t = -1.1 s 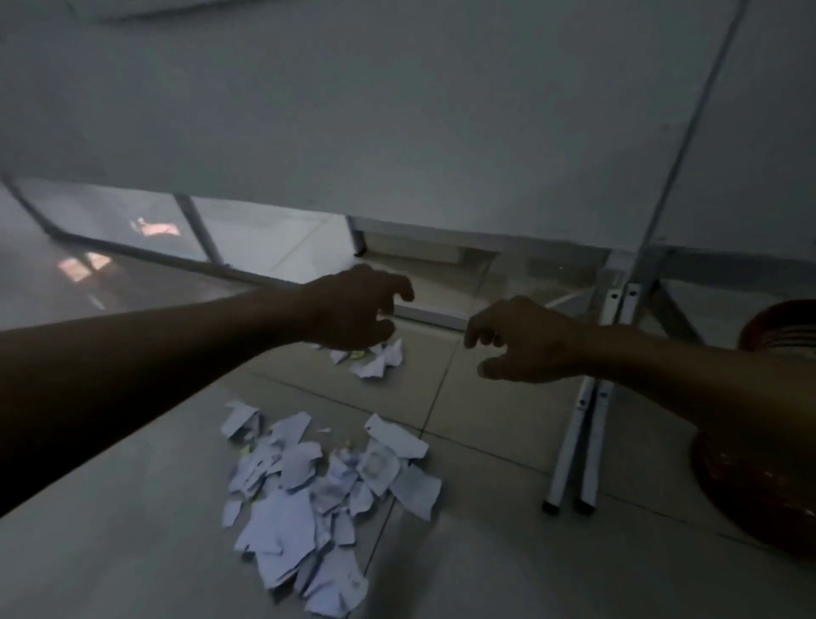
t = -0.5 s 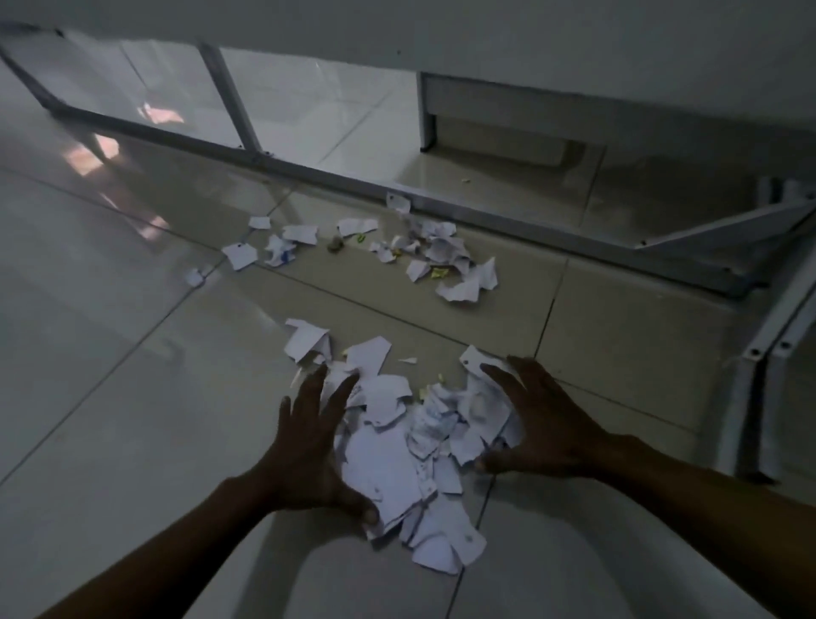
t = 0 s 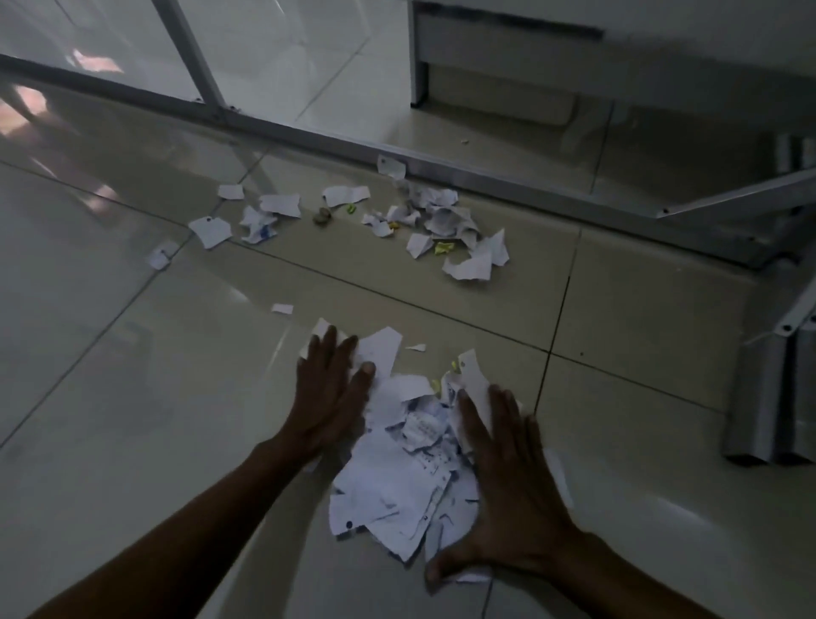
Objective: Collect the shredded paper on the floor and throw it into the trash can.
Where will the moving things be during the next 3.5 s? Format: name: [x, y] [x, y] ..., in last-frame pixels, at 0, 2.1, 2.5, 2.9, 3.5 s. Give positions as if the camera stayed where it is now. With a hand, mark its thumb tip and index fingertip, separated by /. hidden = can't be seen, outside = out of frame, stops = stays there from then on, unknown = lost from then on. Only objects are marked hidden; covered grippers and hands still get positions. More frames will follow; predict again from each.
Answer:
pile of large torn white paper pieces: [408, 453] [521, 385] hidden hidden hidden
left hand: [367, 366]/[353, 333] [316, 486]/[310, 475] unknown
right hand: [424, 572]/[472, 389] [529, 362]/[518, 354] unknown

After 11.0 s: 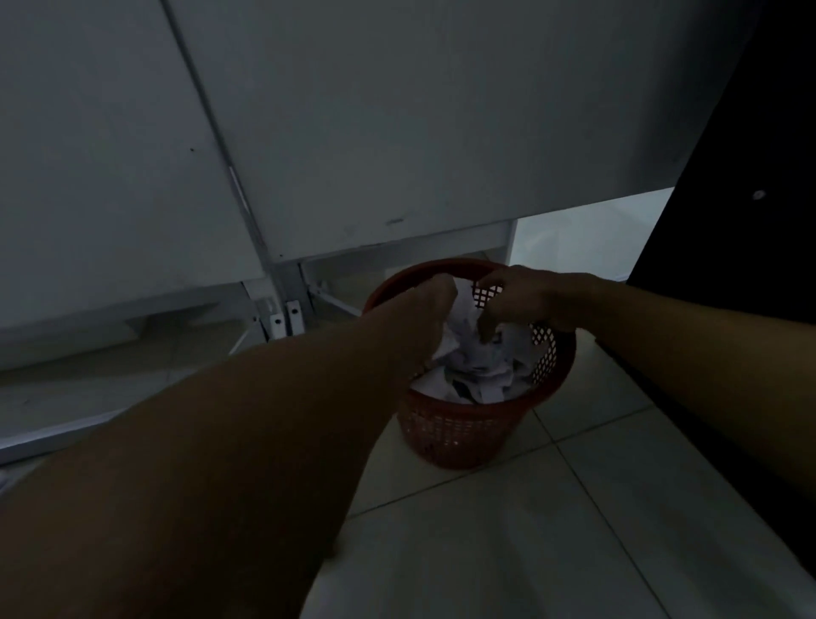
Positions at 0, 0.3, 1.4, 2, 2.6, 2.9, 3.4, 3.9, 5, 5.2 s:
bunch of small crumpled paper scraps: hidden hidden [19, 509] [19, 509] [23, 512] [9, 515] outside outside outside outside
right hand: [480, 347]/[472, 315] [458, 288]/[452, 250] outside outside outside outside outside outside outside outside

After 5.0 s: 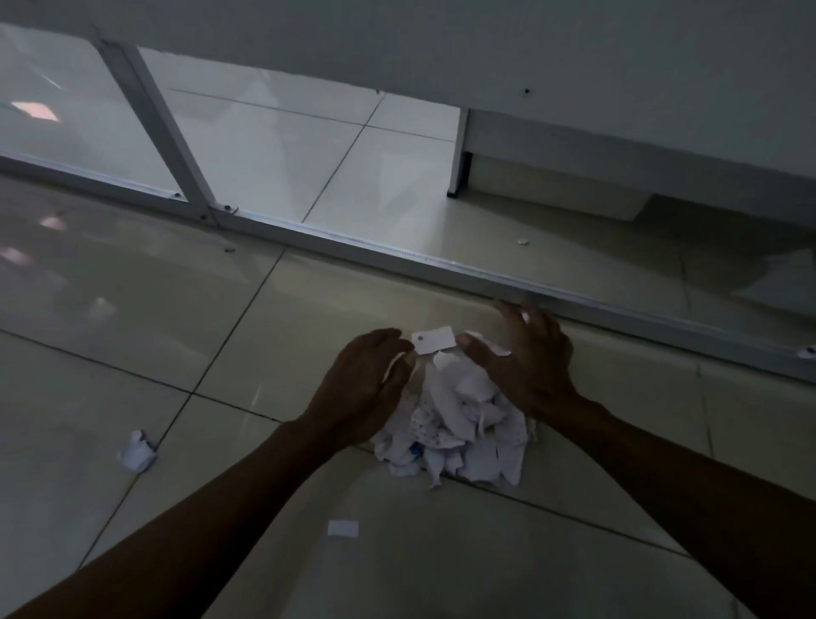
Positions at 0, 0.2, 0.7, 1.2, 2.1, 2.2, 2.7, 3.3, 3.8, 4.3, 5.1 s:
bunch of small crumpled paper scraps: [453, 415] [443, 413] [446, 410] [438, 415] [412, 421] [416, 424] [499, 403] [544, 432] [561, 422] [516, 414] [480, 431]
crumpled white paper scrap: [138, 452] [138, 452] [138, 452] [138, 452] [138, 452] [138, 452] [138, 452] [138, 452] [138, 452] [138, 452] [141, 469]
left hand: [404, 359]/[406, 350] [382, 359]/[384, 357] [425, 356]/[423, 323] [445, 382]/[447, 388] [361, 383]/[354, 363] [349, 384]/[340, 369] [436, 515]/[414, 399] [384, 467]/[375, 478] [386, 434]/[383, 448] [228, 398]/[235, 441] [149, 456]/[133, 457]
right hand: [464, 337]/[494, 301] [464, 351]/[479, 317] [452, 487]/[494, 347] [403, 491]/[446, 352] [393, 433]/[425, 414] [404, 433]/[432, 431] [476, 424]/[495, 448] [518, 429]/[511, 410] [542, 393]/[574, 430] [494, 420]/[518, 423] [452, 440]/[471, 475]

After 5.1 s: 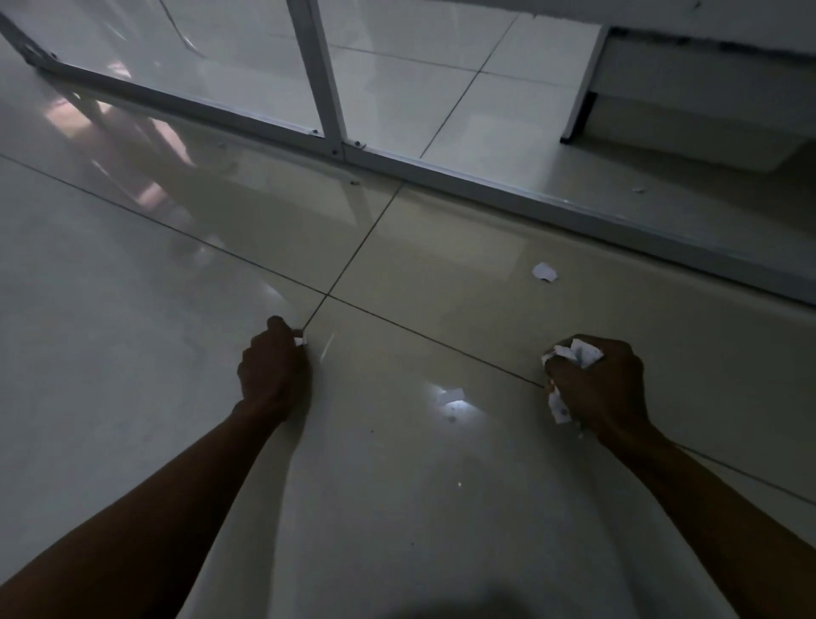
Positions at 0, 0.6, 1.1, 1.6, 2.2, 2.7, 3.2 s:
bunch of small crumpled paper scraps: [570, 368] [604, 393] [571, 398] [594, 337] [553, 271] [593, 285] outside
crumpled white paper scrap: [293, 345] [433, 391] [454, 406] [453, 343] [447, 304] [487, 300] [808, 269]
left hand: [300, 335]/[287, 335] [461, 392]/[440, 381] [457, 407]/[456, 391] [463, 334]/[448, 339] [451, 264]/[462, 271] [494, 229]/[491, 277] outside
right hand: [556, 354]/[573, 384] [581, 384]/[611, 411] [565, 386]/[570, 397] [585, 327]/[605, 354] [551, 262]/[556, 257] [582, 272]/[600, 297] outside

